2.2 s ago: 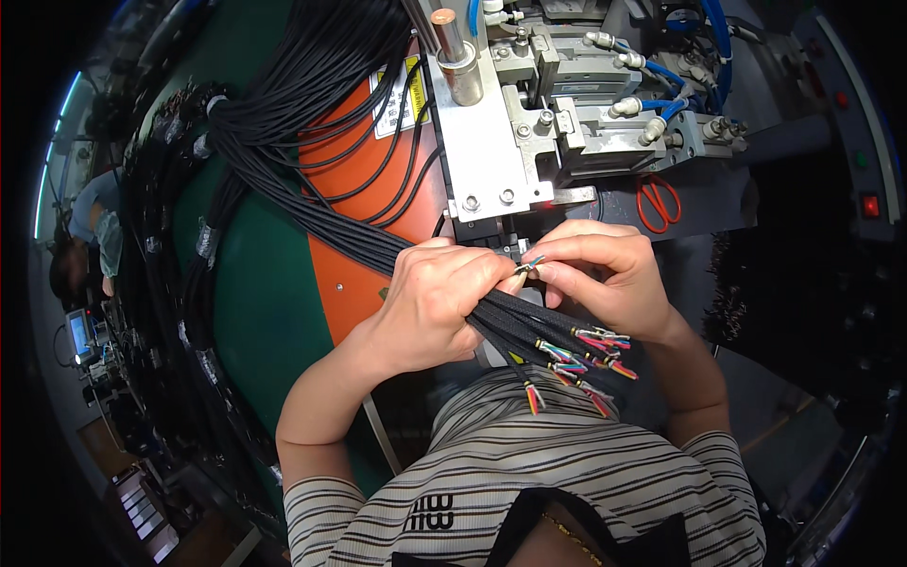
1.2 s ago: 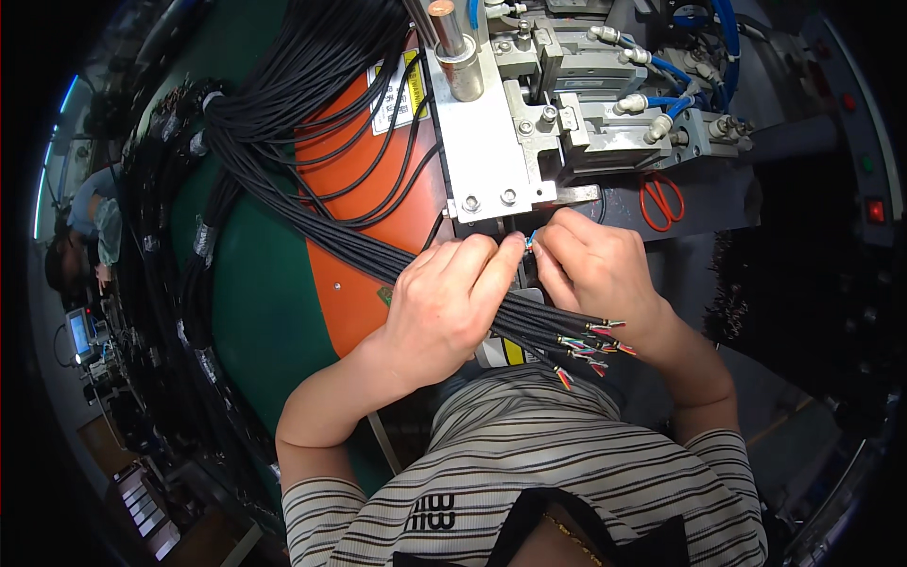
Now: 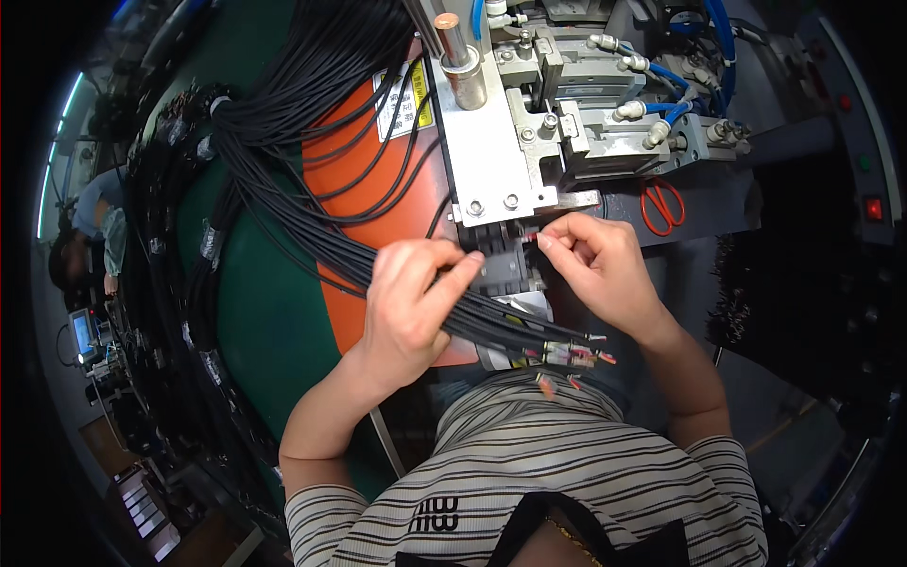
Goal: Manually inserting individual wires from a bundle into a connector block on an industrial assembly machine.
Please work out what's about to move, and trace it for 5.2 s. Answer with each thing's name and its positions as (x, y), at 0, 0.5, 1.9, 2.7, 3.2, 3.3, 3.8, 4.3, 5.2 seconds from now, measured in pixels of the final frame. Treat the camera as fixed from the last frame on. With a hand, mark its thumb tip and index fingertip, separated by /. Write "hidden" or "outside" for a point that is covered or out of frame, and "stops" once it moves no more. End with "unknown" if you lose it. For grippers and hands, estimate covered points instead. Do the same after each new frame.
bundle of black cables with coloured wire ends: (333, 248) (322, 271) (342, 245) (336, 242) (342, 251) (344, 255) (348, 259) (345, 256) (331, 262)
left hand: (453, 291)/(469, 260) (453, 327)/(457, 280) (514, 281)/(507, 268) (483, 300)/(493, 288) (494, 295)/(509, 261) (500, 300)/(512, 253) (503, 312)/(526, 253) (501, 294)/(525, 249) (484, 322)/(515, 263)
right hand: (544, 249)/(544, 246) (544, 296)/(524, 272) (523, 289)/(515, 242) (533, 280)/(510, 266) (535, 265)/(542, 254) (546, 253)/(551, 248) (543, 255)/(546, 248) (543, 251)/(544, 244) (538, 279)/(526, 260)

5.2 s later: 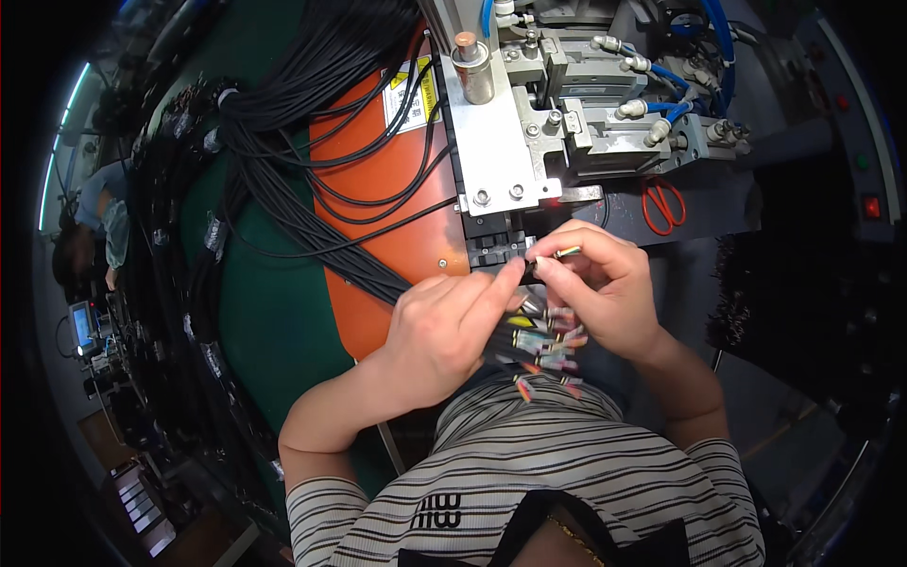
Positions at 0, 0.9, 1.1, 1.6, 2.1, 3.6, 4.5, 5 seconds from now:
left hand: (487, 317)/(519, 258) (505, 310)/(513, 279) (500, 307)/(508, 274) (507, 321)/(516, 290) (497, 321)/(512, 305) (489, 303)/(528, 242) (506, 287)/(518, 256) (499, 287)/(519, 247)
right hand: (542, 274)/(530, 255) (542, 278)/(525, 244) (550, 261)/(523, 256) (546, 264)/(528, 248) (537, 280)/(542, 267) (549, 263)/(562, 258) (556, 253)/(555, 242) (544, 243)/(547, 237)

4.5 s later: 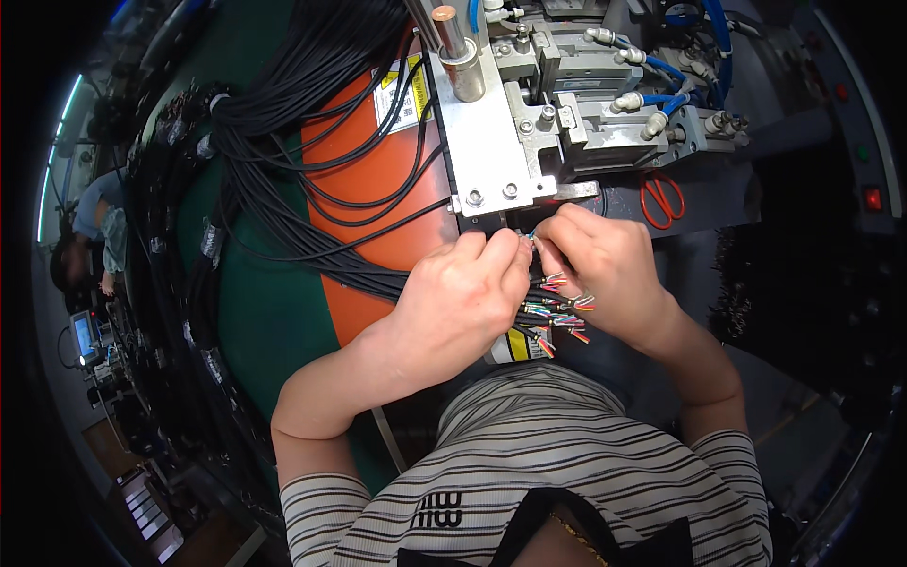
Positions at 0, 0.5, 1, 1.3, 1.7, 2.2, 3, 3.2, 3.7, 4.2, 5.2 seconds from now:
bundle of black cables with coloured wire ends: (332, 261) (330, 262) (306, 278) (315, 266) (319, 257) (322, 249) (322, 249) (320, 243) stops
left hand: (503, 285)/(514, 253) (496, 286)/(515, 244) (444, 287)/(462, 243) (487, 306)/(493, 253) (502, 302)/(509, 252) (502, 292)/(515, 257) (513, 289)/(512, 260) (505, 292)/(514, 266) (497, 302)/(514, 271) (507, 297)/(507, 273) (508, 295)/(503, 283)
right hand: (553, 249)/(552, 238) (540, 239)/(543, 233) (535, 271)/(524, 250) (532, 276)/(514, 246) (542, 252)/(523, 244) (540, 261)/(525, 239) (548, 255)/(519, 247) (544, 254)/(519, 247) (540, 252)/(524, 246) (539, 262)/(525, 259) (537, 267)/(537, 249)

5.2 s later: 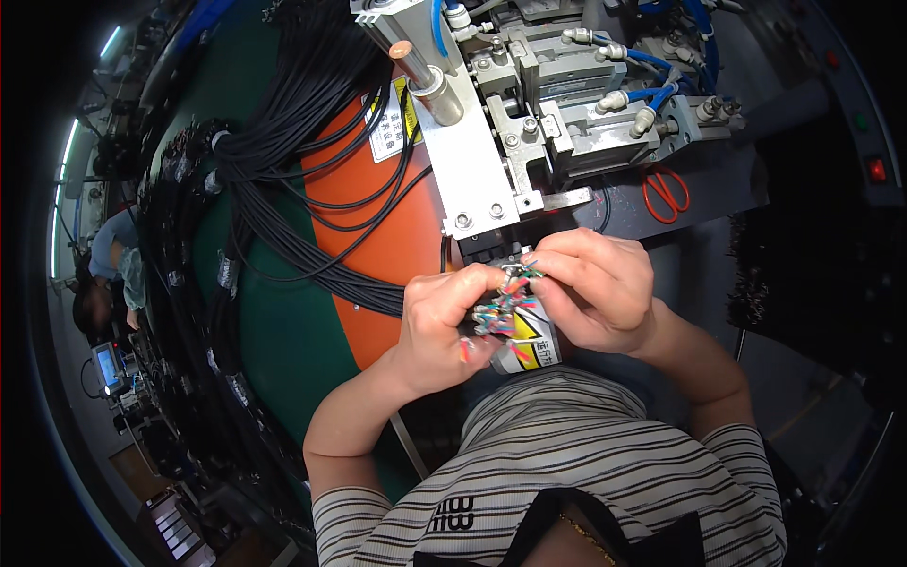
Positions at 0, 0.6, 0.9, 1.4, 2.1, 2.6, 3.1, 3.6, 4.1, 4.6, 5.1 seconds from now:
bundle of black cables with coloured wire ends: (320, 271) (325, 288) (327, 289) (329, 289) (321, 292) (319, 295) (321, 282) (324, 279) (323, 279) (318, 273) (317, 273)
left hand: (510, 307)/(504, 296) (498, 312)/(512, 256) (489, 317)/(513, 261) (500, 305)/(522, 260) (486, 298)/(505, 261) (482, 325)/(493, 274) (504, 308)/(519, 268) (522, 293)/(518, 278) (514, 303)/(520, 279) (497, 281)/(501, 292) (491, 302)/(507, 291)
right hand: (537, 277)/(533, 260) (546, 262)/(552, 258) (546, 264)/(550, 257) (548, 259)/(545, 251) (543, 247)/(544, 240) (533, 280)/(514, 262) (552, 266)/(536, 259) (537, 265)/(520, 251) (545, 266)/(518, 255) (519, 290)/(508, 246) (530, 275)/(504, 259)

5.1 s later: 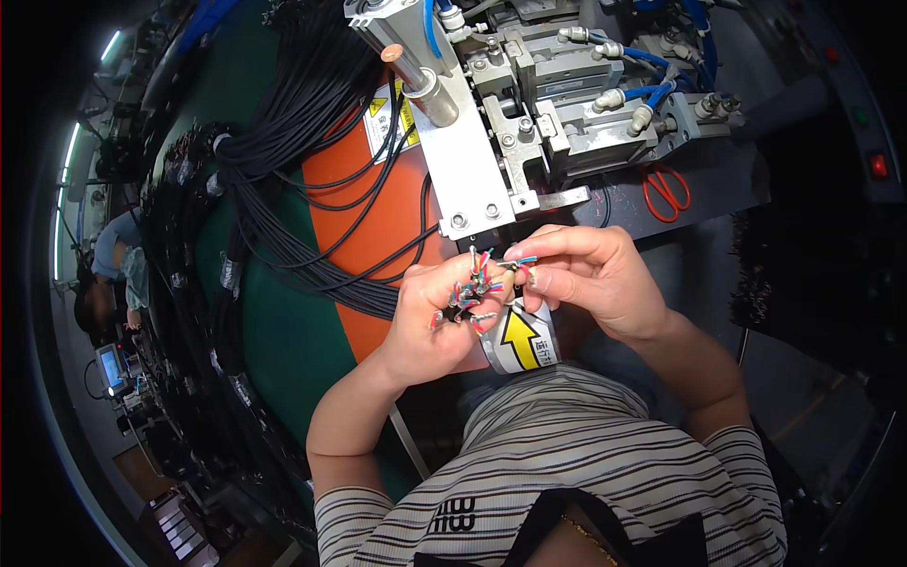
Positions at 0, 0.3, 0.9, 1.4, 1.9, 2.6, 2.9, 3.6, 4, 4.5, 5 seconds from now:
bundle of black cables with coloured wire ends: (317, 275) (318, 274) (318, 277) (319, 284) (322, 289) (316, 292) (302, 304) (313, 291) stops
left hand: (490, 303)/(506, 292) (501, 288)/(502, 302) (505, 294)/(509, 299) (490, 310)/(516, 259) (499, 323)/(522, 261) (490, 301)/(508, 260) (449, 298)/(464, 258) (484, 303)/(506, 262) (505, 307)/(519, 269) (504, 308)/(502, 276) (513, 308)/(513, 271)
right hand: (529, 276)/(503, 260) (535, 271)/(513, 260) (538, 267)/(521, 257) (545, 261)/(552, 255) (544, 263)/(557, 262) (541, 249)/(545, 242) (549, 268)/(540, 251) (541, 267)/(524, 262) (535, 263)/(523, 264) (536, 280)/(520, 244) (540, 269)/(519, 257)

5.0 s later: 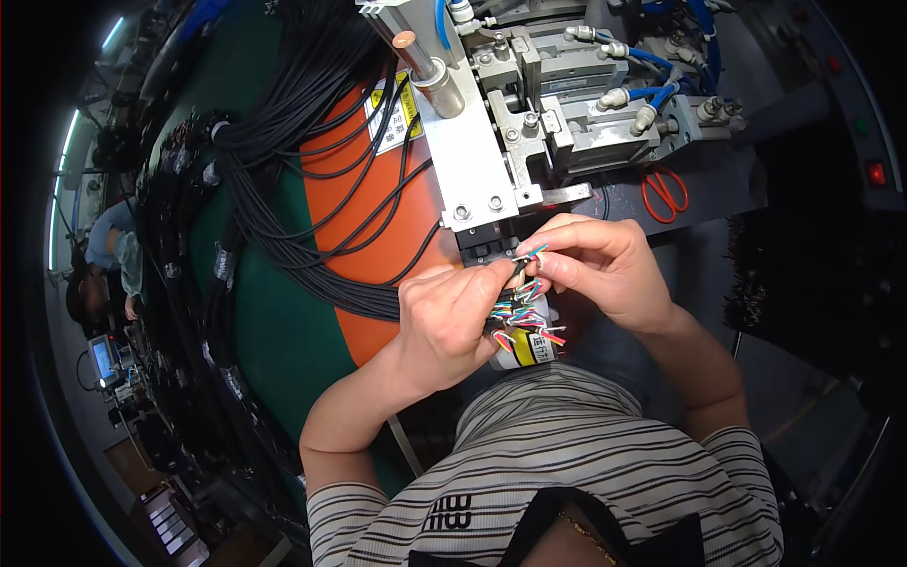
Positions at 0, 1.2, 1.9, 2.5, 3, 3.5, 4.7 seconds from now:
bundle of black cables with coloured wire ends: (312, 275) (310, 285) (291, 276) (288, 267) (303, 278) (310, 278) (312, 276)
left hand: (510, 303)/(512, 265) (493, 312)/(518, 254) (468, 301)/(488, 258) (471, 309)/(470, 274) (477, 319)/(493, 277) (512, 311)/(522, 268) (500, 309)/(500, 298)
right hand: (539, 264)/(519, 252) (541, 254)/(545, 250) (538, 245)/(543, 244) (509, 283)/(493, 275) (532, 253)/(509, 251) (540, 258)/(528, 260) (537, 273)/(514, 267)

